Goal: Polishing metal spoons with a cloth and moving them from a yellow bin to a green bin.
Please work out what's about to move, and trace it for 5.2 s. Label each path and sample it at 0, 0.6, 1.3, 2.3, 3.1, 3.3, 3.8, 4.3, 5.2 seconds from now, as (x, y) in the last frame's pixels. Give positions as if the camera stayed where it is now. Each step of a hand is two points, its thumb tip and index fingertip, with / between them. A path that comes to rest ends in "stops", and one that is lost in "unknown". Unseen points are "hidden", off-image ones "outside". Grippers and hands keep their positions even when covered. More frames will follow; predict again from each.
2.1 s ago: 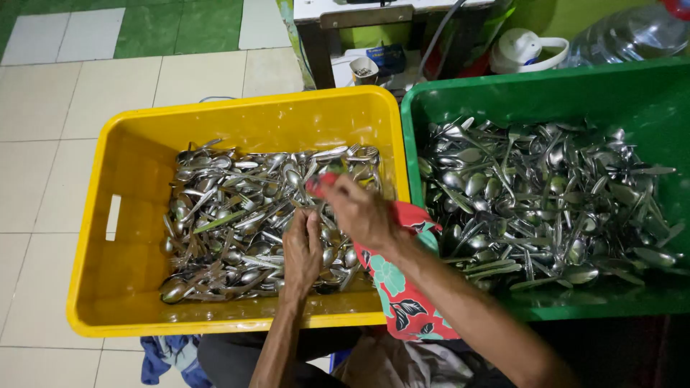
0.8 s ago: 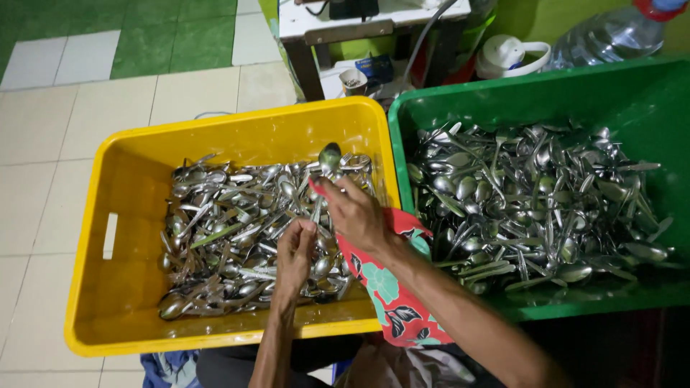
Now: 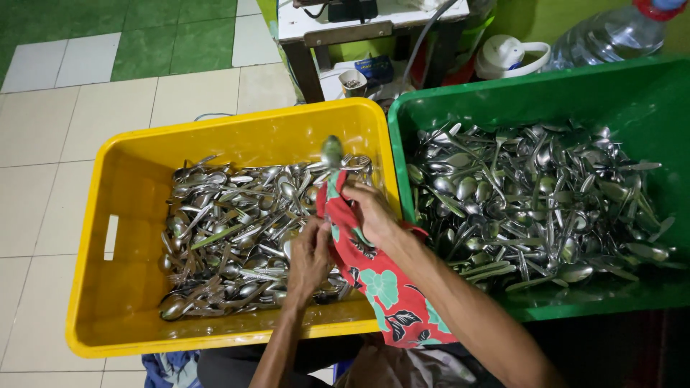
red floral cloth: (379, 275) (385, 279) (388, 285) (391, 285) (388, 279) (393, 285) (389, 279) (384, 282) (395, 297)
metal spoon: (329, 172) (340, 175) (311, 205) (313, 188) (303, 204) (318, 205) (314, 205) (330, 201) (296, 217)
left hand: (330, 227)/(335, 240) (351, 238)/(348, 245) (307, 198)/(329, 209) (302, 208)/(317, 217) (300, 227)/(310, 227) (318, 228)/(326, 228) (308, 227)/(321, 230) (329, 224)/(341, 246) (249, 190)/(273, 186)
right hand: (342, 187)/(337, 184) (341, 184)/(347, 182) (326, 220)/(329, 230) (335, 207)/(334, 196) (339, 187)/(347, 180) (332, 211)/(324, 207) (354, 186)/(355, 182) (326, 211)/(333, 211) (324, 246)/(331, 257)

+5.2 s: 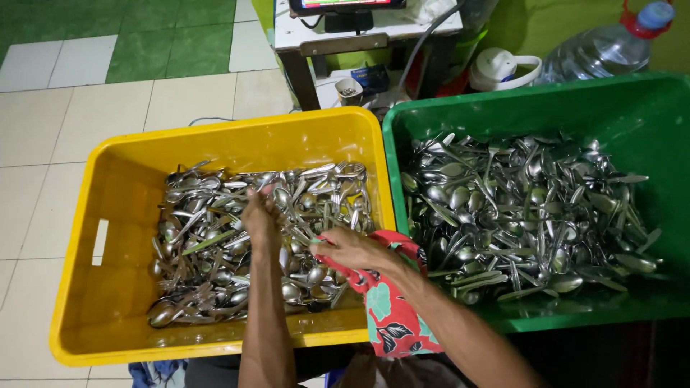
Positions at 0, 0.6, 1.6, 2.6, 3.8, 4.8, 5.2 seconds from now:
red floral cloth: (390, 300) (392, 301) (383, 290) (364, 274) (381, 265) (380, 272) (383, 272)
metal spoon: (293, 219) (309, 215) (213, 203) hidden hidden hidden hidden
left hand: (246, 191)/(271, 187) (282, 189)/(308, 183) (203, 198)/(213, 199) (307, 222)/(311, 220) (318, 210)/(323, 203) (309, 239)/(304, 239) (288, 233)/(282, 236)
right hand: (320, 248)/(327, 259) (319, 247)/(307, 231) (340, 233)/(340, 211) (356, 184)/(351, 185) (366, 173)/(375, 177) (340, 204)/(344, 186) (348, 193)/(347, 175)

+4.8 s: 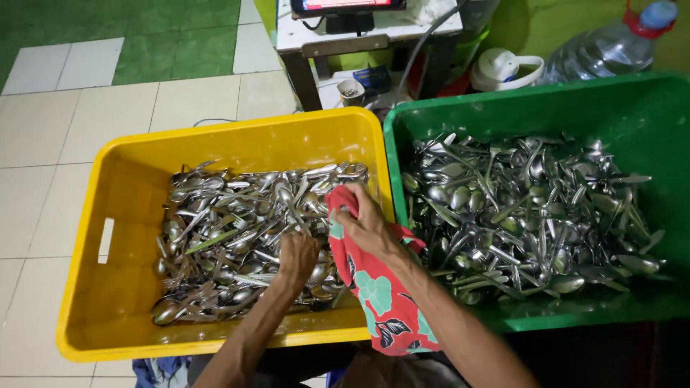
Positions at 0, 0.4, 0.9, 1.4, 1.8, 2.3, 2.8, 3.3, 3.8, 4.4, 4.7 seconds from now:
red floral cloth: (375, 280) (378, 281) (388, 283) (453, 250) (382, 272) (371, 262) (375, 268) (387, 293) (384, 259) (382, 288) (390, 285)
metal spoon: hidden (280, 224) (282, 213) (282, 188) (272, 178) (253, 182) (247, 168) (265, 130) (285, 181) (308, 216) (312, 218)
left hand: (307, 245)/(301, 245) (284, 239)/(279, 242) (273, 231)/(281, 240) (277, 214)/(288, 217) (267, 210)/(299, 216) (280, 205)/(274, 208) (278, 220)/(269, 224) (335, 207)/(304, 226) (285, 218)/(296, 230) (308, 238)/(318, 248) (313, 242)/(321, 249)
right hand: (334, 211)/(339, 194) (342, 201)/(341, 183) (367, 237)/(372, 215) (428, 218)/(412, 198) (329, 190)/(325, 185) (331, 186)/(331, 185) (348, 229)/(342, 214) (355, 243)/(364, 210) (360, 175)/(363, 163) (320, 208)/(315, 199) (322, 211)/(319, 208)

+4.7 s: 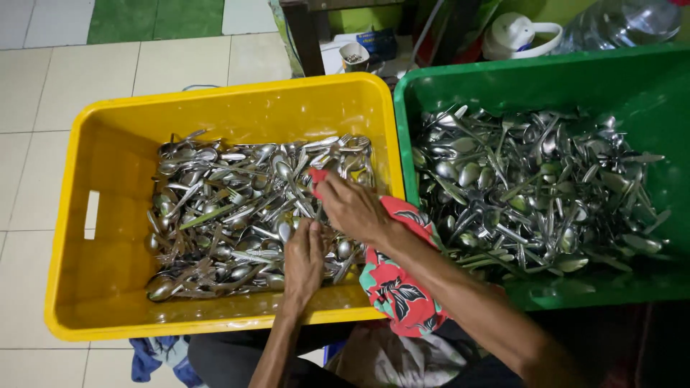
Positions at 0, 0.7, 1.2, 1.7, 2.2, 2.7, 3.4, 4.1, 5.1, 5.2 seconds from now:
red floral cloth: (397, 269) (374, 246) (374, 245) (379, 260) (373, 257) (379, 264) (387, 278) (384, 274) (368, 276) (372, 277)
metal spoon: (317, 199) (317, 196) (324, 191) (321, 169) (321, 167) (321, 169) (309, 201) (318, 194) (292, 195) (294, 199)
left hand: (318, 225)/(326, 232) (303, 228)/(316, 247) (310, 226)/(314, 242) (318, 202)/(333, 219) (318, 201)/(337, 217) (317, 196)/(304, 199) (277, 165)/(299, 152) (300, 172)/(318, 179) (252, 168)/(268, 159) (256, 168)/(265, 156)
right hand: (327, 193)/(324, 189) (346, 163)/(349, 154) (345, 163)/(346, 151) (334, 181)/(335, 169) (343, 175)/(347, 165) (326, 185)/(329, 180) (318, 212)/(315, 213) (343, 187)/(336, 185) (319, 213)/(331, 210) (317, 221)/(327, 218)

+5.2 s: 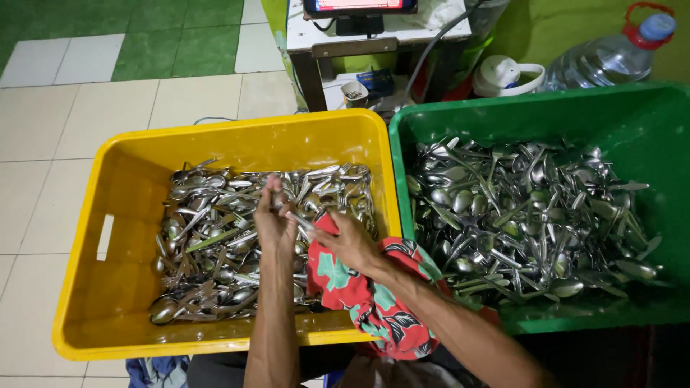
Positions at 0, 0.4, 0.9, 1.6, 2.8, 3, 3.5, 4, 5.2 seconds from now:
red floral cloth: (369, 291) (378, 293) (381, 298) (378, 251) (373, 269) (380, 279) (376, 273) (377, 267) (379, 268)
metal spoon: (295, 216) (309, 213) (271, 220) hidden hidden hidden hidden hidden hidden
metal spoon: hidden hidden hidden hidden hidden hidden (328, 198) hidden (360, 196)
left hand: (261, 186)/(270, 176) (290, 184)/(305, 174) (244, 198)/(252, 190) (302, 198)/(316, 198) (328, 195)/(339, 198) (318, 202)/(339, 215) (331, 213)/(335, 214) (339, 211)/(345, 216) (345, 252)/(348, 233)
right hand: (317, 236)/(326, 234) (332, 209)/(321, 201) (314, 253)/(299, 241) (361, 170)/(362, 171) (331, 195)/(332, 199) (327, 192)/(329, 195) (348, 186)/(351, 200) (349, 183)/(347, 188) (355, 177)/(360, 191)

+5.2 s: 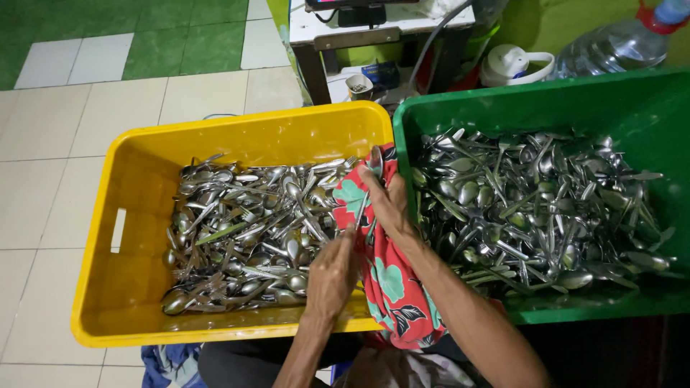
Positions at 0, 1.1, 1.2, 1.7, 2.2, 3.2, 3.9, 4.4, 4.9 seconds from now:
red floral cloth: (386, 264) (384, 283) (378, 281) (381, 290) (390, 289) (393, 294) (392, 289) (386, 262) (392, 276)
metal spoon: (367, 192) (332, 214) (313, 214) (299, 219) (214, 187) hidden hidden hidden hidden
metal spoon: hidden hidden hidden hidden hidden hidden hidden (301, 197) (332, 209)
left hand: (351, 248)/(355, 229) (345, 251)/(324, 222) (291, 209)/(292, 206) (282, 199)/(301, 188) (189, 195)/(206, 192) (295, 206)/(293, 201) (282, 194)/(283, 199) (292, 217)/(302, 220) (328, 218)/(337, 218)
right hand: (361, 173)/(367, 187) (329, 215)/(348, 230) (321, 225)/(342, 236) (318, 241)/(331, 248) (323, 252)/(325, 246) (331, 276)/(337, 271) (329, 249)/(335, 251) (363, 178)/(370, 171) (348, 198)/(347, 188)

